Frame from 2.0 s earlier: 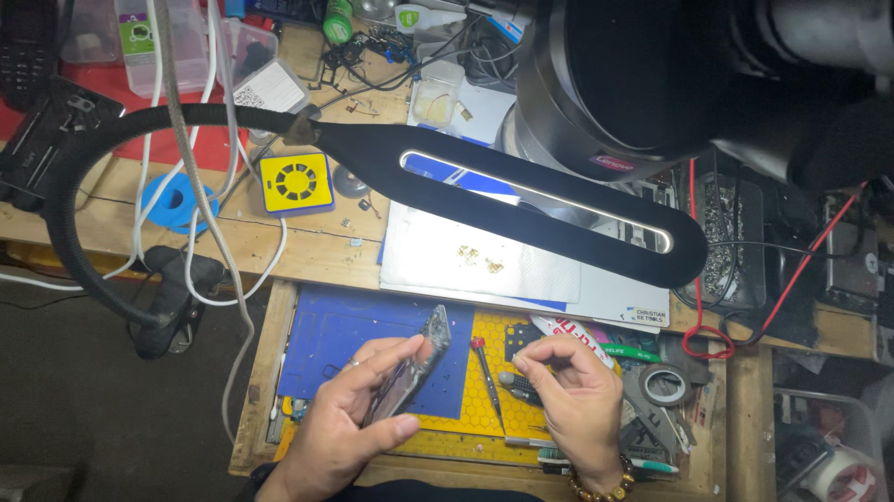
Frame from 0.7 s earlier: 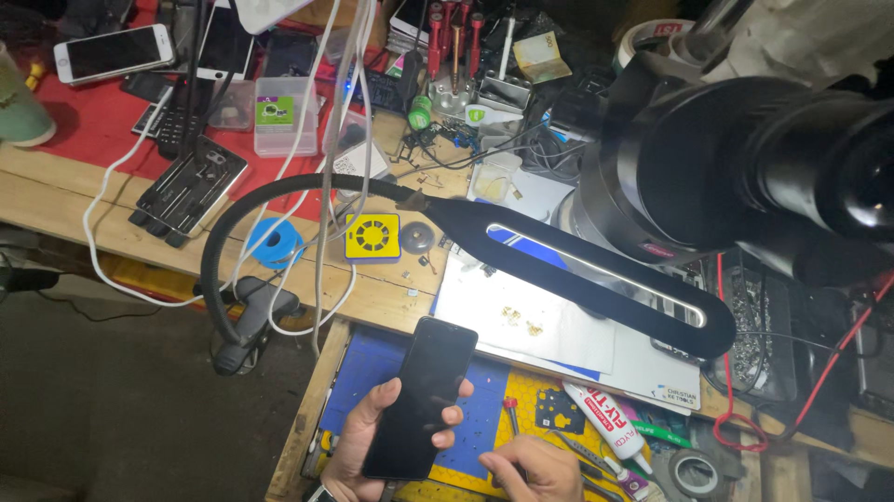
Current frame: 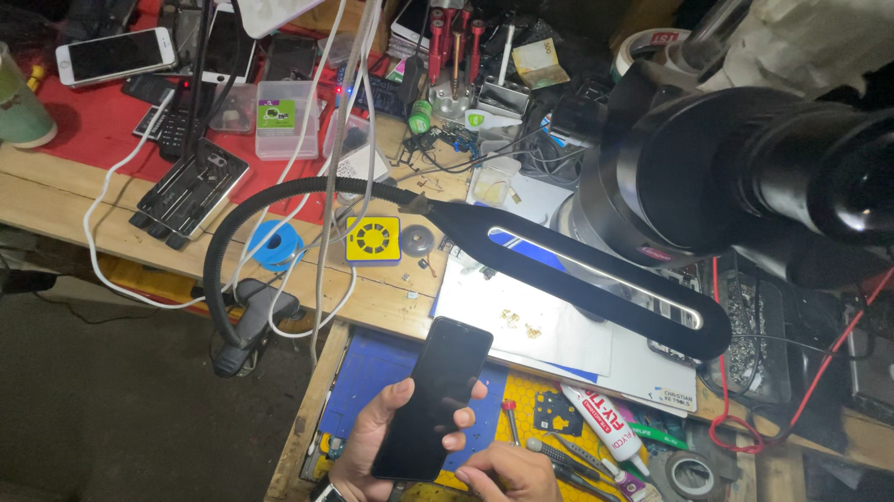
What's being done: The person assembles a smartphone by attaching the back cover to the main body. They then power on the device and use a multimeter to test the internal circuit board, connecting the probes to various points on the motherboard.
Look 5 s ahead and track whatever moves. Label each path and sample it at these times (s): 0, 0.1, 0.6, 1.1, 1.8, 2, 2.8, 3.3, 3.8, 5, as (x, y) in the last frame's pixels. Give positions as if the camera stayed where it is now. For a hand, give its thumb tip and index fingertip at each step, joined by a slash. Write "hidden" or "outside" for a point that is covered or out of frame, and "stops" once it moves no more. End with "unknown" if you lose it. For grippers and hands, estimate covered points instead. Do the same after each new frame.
smartphone with exposed back: (433, 399) (429, 398) (431, 410) (432, 404) (334, 347) (285, 331) (484, 396) (487, 388) (494, 352) (463, 343)
grey charging cable: (323, 251) (323, 251) (323, 251) (323, 251) (316, 281) (324, 264) (378, 289) (381, 292) (374, 298) (359, 280)
left hand: (406, 377)/(464, 363) (403, 376)/(461, 362) (411, 389)/(456, 364) (417, 401)/(443, 356) (317, 378)/(364, 318) (285, 356)/(335, 295) (462, 431)/(475, 339) (510, 412)/(446, 326) (506, 404)/(492, 343) (504, 412)/(484, 364)
right hand: (466, 473)/(473, 472) (466, 474)/(473, 473) (465, 477)/(471, 475) (441, 492)/(434, 459) outside/(267, 478) outside/(267, 489) (500, 501)/(493, 496) (513, 491)/(511, 490) (544, 462)/(526, 459) (513, 444)/(519, 430)

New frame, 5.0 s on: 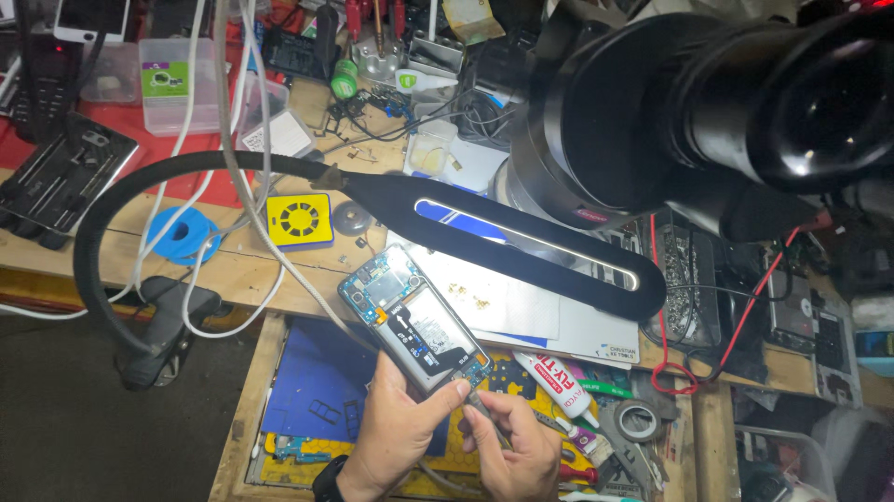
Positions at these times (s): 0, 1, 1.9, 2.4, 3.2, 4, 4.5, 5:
smartphone with exposed back: (415, 321) (415, 326) (424, 339) (431, 346) (436, 350) (447, 348) (440, 343) (443, 353)
grey charging cable: (291, 268) (304, 272) (310, 280) (314, 288) (316, 285) (321, 292) (312, 287) (310, 286)
left hand: (461, 386)/(438, 340) (458, 379)/(434, 336) (463, 399)/(443, 350) (474, 409)/(449, 352) (475, 412)/(443, 351) (478, 407)/(454, 347) (472, 408)/(454, 347) (444, 383)/(445, 344)
right hand: (473, 414)/(478, 399) (477, 407)/(489, 394) (478, 416)/(496, 394) (448, 364)/(448, 333) (424, 354)/(422, 336) (448, 321)/(450, 280) (464, 377)/(458, 329) (468, 382)/(466, 331)

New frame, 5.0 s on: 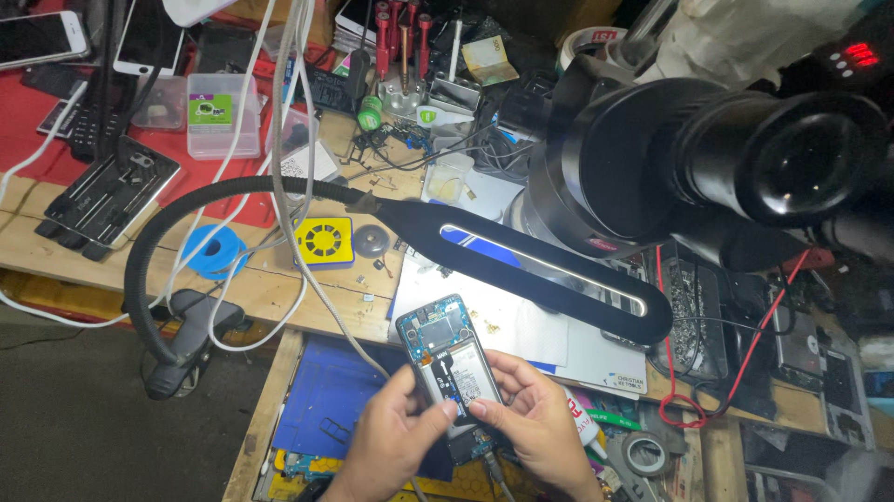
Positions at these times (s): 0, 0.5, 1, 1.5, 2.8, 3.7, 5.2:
smartphone with exposed back: (451, 376) (449, 383) (448, 387) (442, 379) (419, 353) (413, 358) (408, 349)
left hand: (451, 406)/(453, 368) (414, 361)/(432, 369) (418, 360)/(429, 362) (410, 354)/(421, 356) (460, 411)/(448, 388) (457, 407)/(449, 384) (454, 402)/(444, 377)
right hand: (475, 407)/(474, 355) (474, 416)/(474, 361) (472, 421)/(472, 366) (481, 426)/(474, 383) (482, 450)/(481, 445) (470, 439)/(483, 423) (472, 437)/(484, 423)

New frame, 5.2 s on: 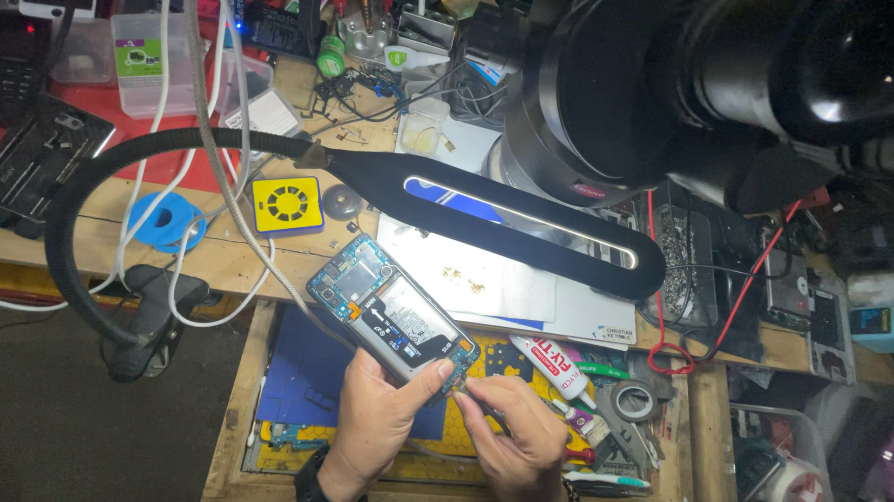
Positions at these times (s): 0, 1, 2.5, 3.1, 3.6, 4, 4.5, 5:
smartphone with exposed back: (393, 314) (405, 323) (392, 294) (384, 326) (422, 373) (429, 388) stops
grey charging cable: (272, 269) (274, 272) (201, 239) stops
left hand: (442, 364)/(431, 340) (455, 372)/(441, 344) (417, 372)/(411, 321) (403, 402)/(402, 353) (431, 439)/(432, 381) (438, 454)/(437, 396) (432, 456)/(438, 392) (436, 459)/(439, 387)
right hand: (462, 396)/(474, 382) (467, 392)/(480, 385) outside (402, 482)/(396, 472) (418, 359)/(414, 341) (421, 364)/(428, 356) (437, 370)/(437, 352) (434, 378)/(436, 357)

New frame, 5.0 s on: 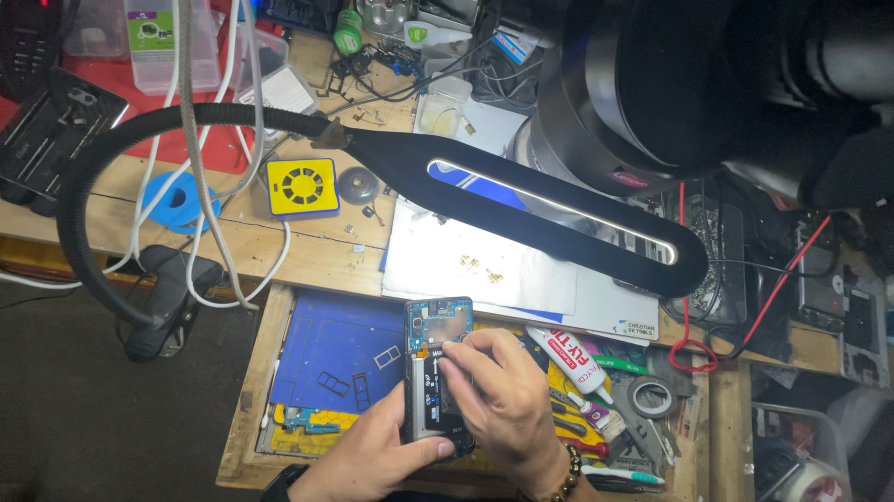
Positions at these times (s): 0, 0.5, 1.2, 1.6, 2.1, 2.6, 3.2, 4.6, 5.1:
smartphone with exposed back: (439, 376) (444, 384) (445, 377) (450, 371) (456, 344) (459, 345) (456, 342) (453, 326) (458, 313)
left hand: (447, 447)/(452, 376) (454, 456)/(459, 389) (453, 449)/(460, 384) (451, 431)/(462, 378) (447, 396)/(455, 358) (446, 392)/(457, 351) (427, 322)/(430, 315) (435, 334)/(435, 331) (433, 326)/(435, 309)
right hand: (448, 367)/(450, 346) (451, 367)/(453, 349) (434, 395)/(431, 352) (470, 385)/(465, 372) (477, 353)/(465, 349) (482, 351)/(469, 344) (474, 357)/(467, 348) (468, 351)/(474, 325) (469, 341)/(477, 317)

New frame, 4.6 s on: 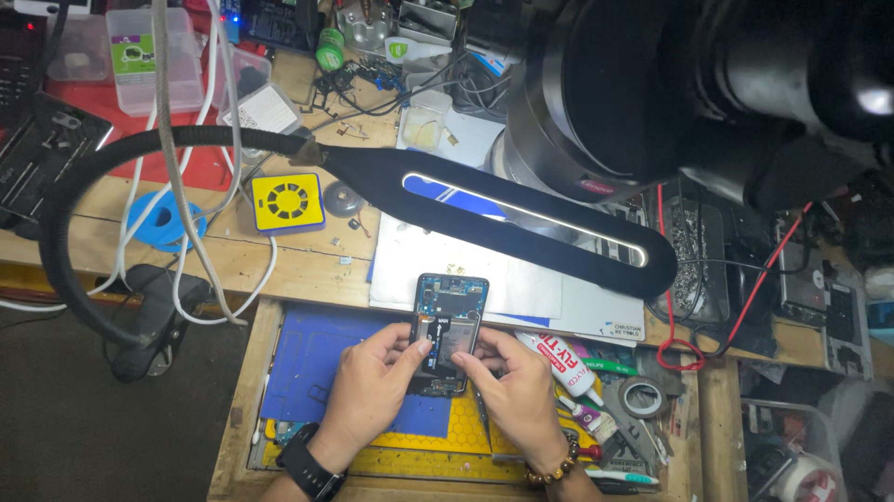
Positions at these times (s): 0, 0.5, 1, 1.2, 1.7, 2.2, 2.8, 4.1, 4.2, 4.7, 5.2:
smartphone with exposed back: (444, 335) (448, 321) (439, 331) (437, 333) (356, 318) (321, 309) (335, 296) (389, 320) (401, 327) (405, 328) (408, 331)
slim screwdriver with red cap: (483, 416) (483, 416) (483, 416) (483, 416) (483, 416) (483, 416) (483, 416) (483, 416) (483, 416) (488, 394) (493, 373)
left hand: (426, 343)/(427, 340) (423, 335)/(426, 318) (426, 356)/(420, 324) (421, 360)/(421, 330) (343, 355)/(348, 321) (305, 345)/(309, 306) (319, 334)/(323, 297) (369, 348)/(373, 315) (378, 353)/(382, 322) (389, 352)/(386, 322) (390, 356)/(386, 325)
right hand: (460, 359)/(465, 333) (461, 348)/(467, 325) (455, 358)/(462, 335) (455, 361)/(460, 336) (436, 437)/(428, 392) (391, 457)/(375, 410) (415, 477)/(405, 418) (426, 461)/(417, 429) (450, 440)/(446, 411) (462, 366)/(463, 354) (427, 444)/(428, 438)

